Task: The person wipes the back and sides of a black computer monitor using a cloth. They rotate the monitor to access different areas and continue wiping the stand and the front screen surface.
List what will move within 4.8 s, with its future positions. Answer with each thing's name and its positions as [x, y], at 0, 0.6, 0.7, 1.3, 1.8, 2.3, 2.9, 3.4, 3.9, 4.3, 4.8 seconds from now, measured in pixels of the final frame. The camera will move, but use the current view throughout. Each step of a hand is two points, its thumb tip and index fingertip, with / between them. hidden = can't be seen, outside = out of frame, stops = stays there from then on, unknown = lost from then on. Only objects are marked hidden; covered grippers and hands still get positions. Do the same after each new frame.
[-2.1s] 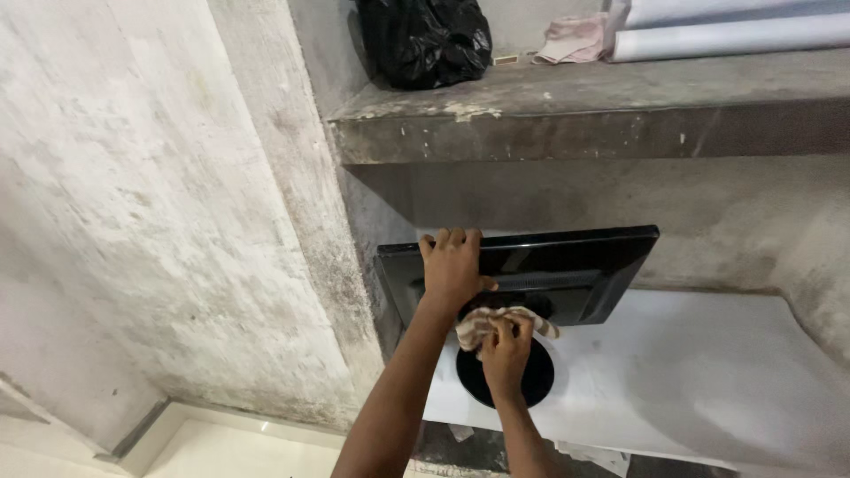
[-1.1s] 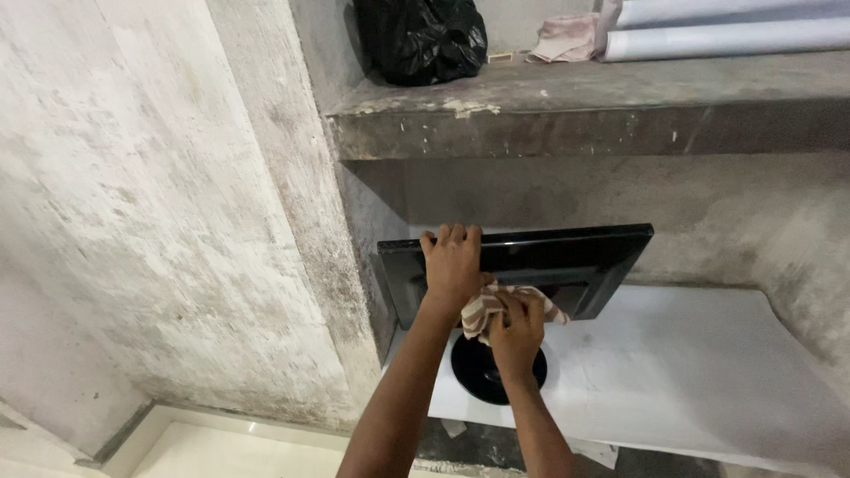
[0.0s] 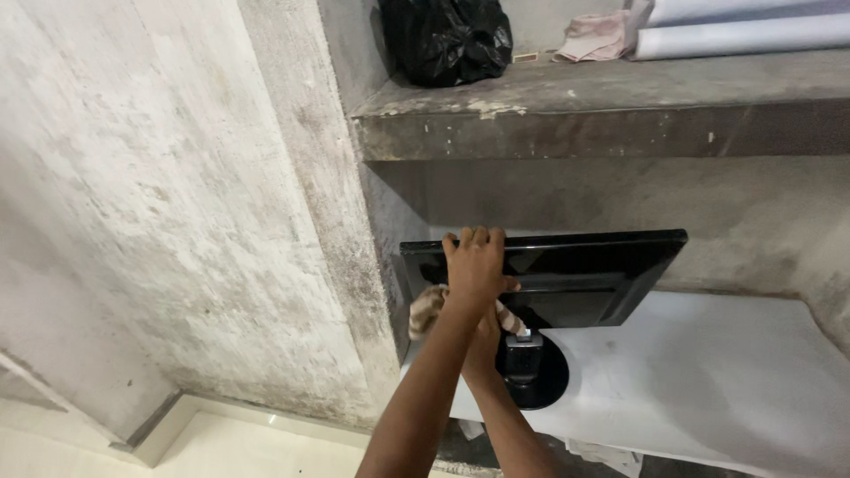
brown and white striped cloth: [449, 312] [556, 317] [550, 301] [586, 315] [522, 346] [521, 352] [544, 369] [537, 379] stops
left hand: [516, 287]/[497, 241] [514, 288]/[497, 241] [510, 284]/[497, 242] [515, 288]/[498, 242] [518, 287]/[502, 242] [519, 290]/[503, 246] [519, 292]/[503, 244] [521, 291]/[507, 242] [522, 295]/[516, 235] [522, 417]/[529, 396] [534, 414]/[500, 359]
right hand: [444, 315]/[457, 296] [552, 319]/[553, 306] [547, 306]/[551, 296] [598, 317]/[604, 306] [502, 356]/[501, 335] [523, 358]/[528, 333] [560, 375]/[559, 353] [541, 382]/[548, 361] [530, 388]/[543, 371] [535, 387]/[545, 373] [541, 387]/[546, 370]

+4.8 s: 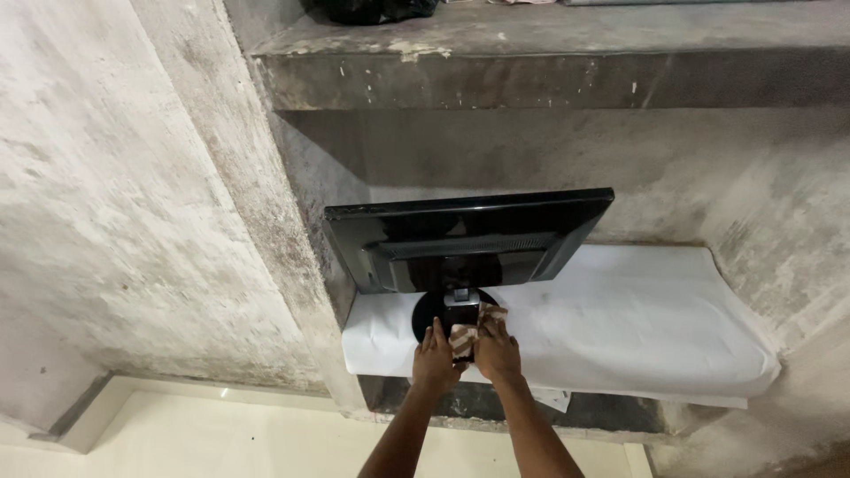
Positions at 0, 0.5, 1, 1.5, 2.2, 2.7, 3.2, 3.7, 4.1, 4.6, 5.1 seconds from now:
brown and white striped cloth: [474, 332] [514, 312] [489, 301] [446, 307] [508, 299] [417, 221] [522, 220] [519, 225] [508, 257] [518, 256] [507, 257]
left hand: [468, 366]/[436, 316] [478, 361]/[438, 318] [475, 362]/[436, 320] [464, 363]/[448, 329] [469, 362]/[439, 317] [467, 361]/[435, 317] [466, 359]/[435, 315] [491, 228]/[487, 204] [504, 216]/[481, 192] stops
right hand: [476, 340]/[480, 324] [527, 307]/[529, 304] [483, 294]/[479, 300] [444, 318]/[449, 290] [535, 295]/[538, 278] [417, 213]/[416, 190] [521, 211]/[534, 184] [523, 212]/[536, 188] [494, 251]/[496, 233] [502, 260]/[502, 238] [480, 271]/[485, 246]

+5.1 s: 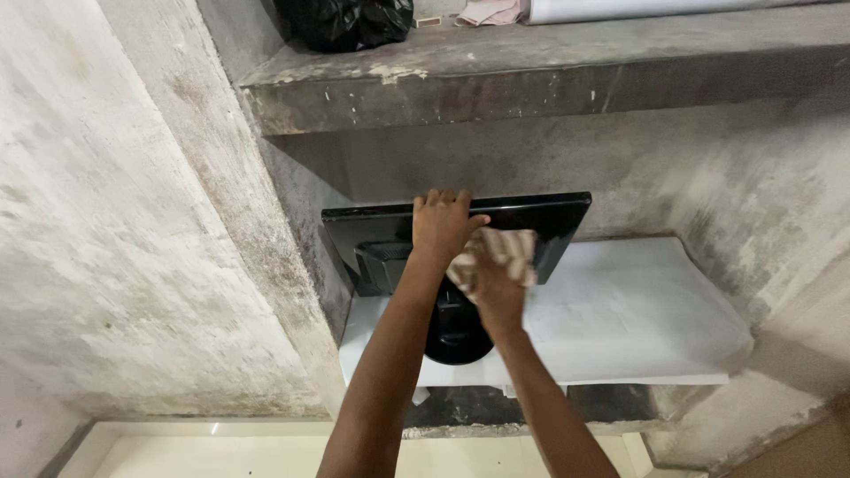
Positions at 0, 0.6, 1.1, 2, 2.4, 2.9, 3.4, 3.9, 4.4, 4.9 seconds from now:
brown and white striped cloth: [494, 258] [464, 321] [466, 316] [466, 308] [466, 318] [467, 332] [466, 337] [447, 337] [429, 337] [473, 324]
right hand: [470, 273]/[473, 249] [461, 328]/[458, 310] [460, 322]/[459, 306] [451, 312]/[455, 292] [467, 328]/[469, 308] [470, 336]/[473, 329] [455, 350]/[463, 332] [403, 342]/[406, 322] [418, 364]/[421, 337] [474, 328]/[472, 315]

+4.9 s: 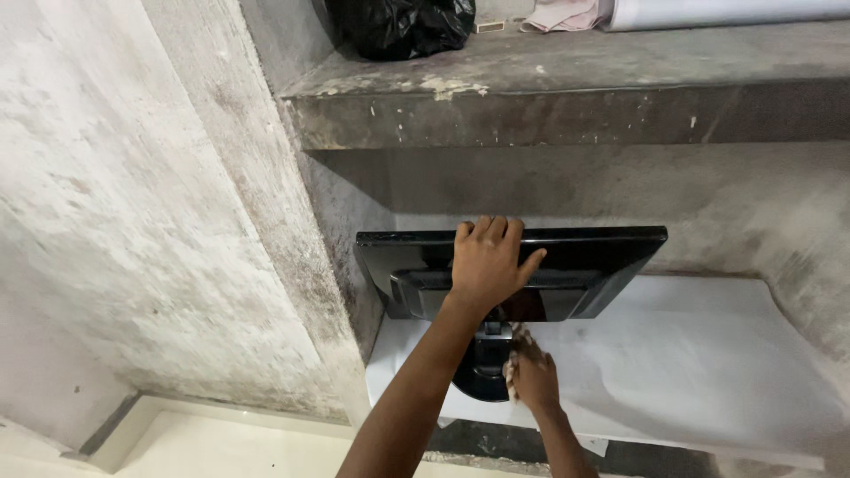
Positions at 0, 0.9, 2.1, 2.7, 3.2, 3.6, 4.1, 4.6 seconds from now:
brown and white striped cloth: [514, 358] [566, 305] [524, 307] [546, 309] [551, 295] [505, 248] [560, 279] [489, 273]
left hand: [541, 251]/[513, 232] [548, 254]/[519, 235] [542, 241]/[519, 231] [518, 237]/[507, 209] [488, 240]/[478, 229] [481, 254]/[477, 233] [486, 239]/[477, 230] [484, 235]/[472, 225]
right hand: [515, 363]/[514, 348] [519, 312]/[537, 282] [469, 312]/[478, 304] [545, 303]/[543, 290] [569, 290]/[566, 260] [481, 274]/[503, 228] [534, 306]/[567, 270] [449, 304]/[454, 288]

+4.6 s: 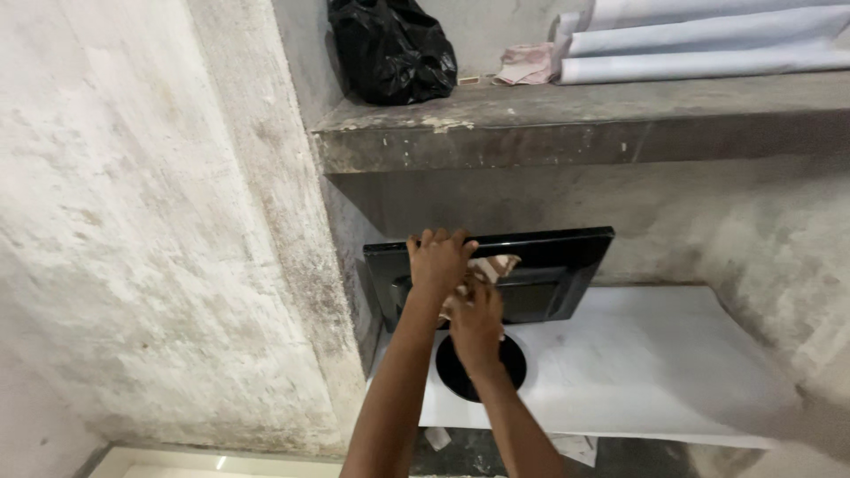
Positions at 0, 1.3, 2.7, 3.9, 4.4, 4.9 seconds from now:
brown and white striped cloth: [481, 276] [503, 369] [508, 284] [545, 311] [458, 306] [420, 269]
left hand: [475, 244]/[464, 237] [478, 248]/[466, 242] [480, 250]/[467, 244] [482, 250]/[468, 243] [482, 250]/[470, 233] [426, 249]/[414, 252]
right hand: [449, 304]/[452, 291] [518, 355]/[529, 340] [478, 295]/[488, 280] [556, 309]/[561, 299] [456, 310]/[458, 297] [429, 271]/[433, 263]

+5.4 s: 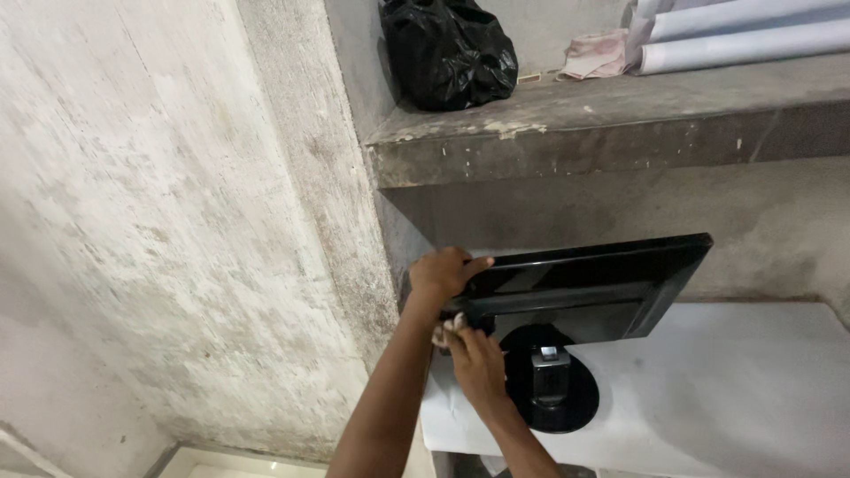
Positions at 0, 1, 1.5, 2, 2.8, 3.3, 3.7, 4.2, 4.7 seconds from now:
brown and white striped cloth: [450, 329] [460, 357] [514, 332] [550, 329] [647, 289] [526, 295] [612, 296] [636, 316] [511, 331]
right hand: [451, 342]/[448, 327] [469, 367]/[469, 360] [516, 331]/[526, 325] [567, 327]/[576, 317] [648, 290]/[651, 282] [519, 318]/[522, 302] [597, 311]/[606, 296] [646, 311]/[654, 304] [509, 334]/[513, 327]

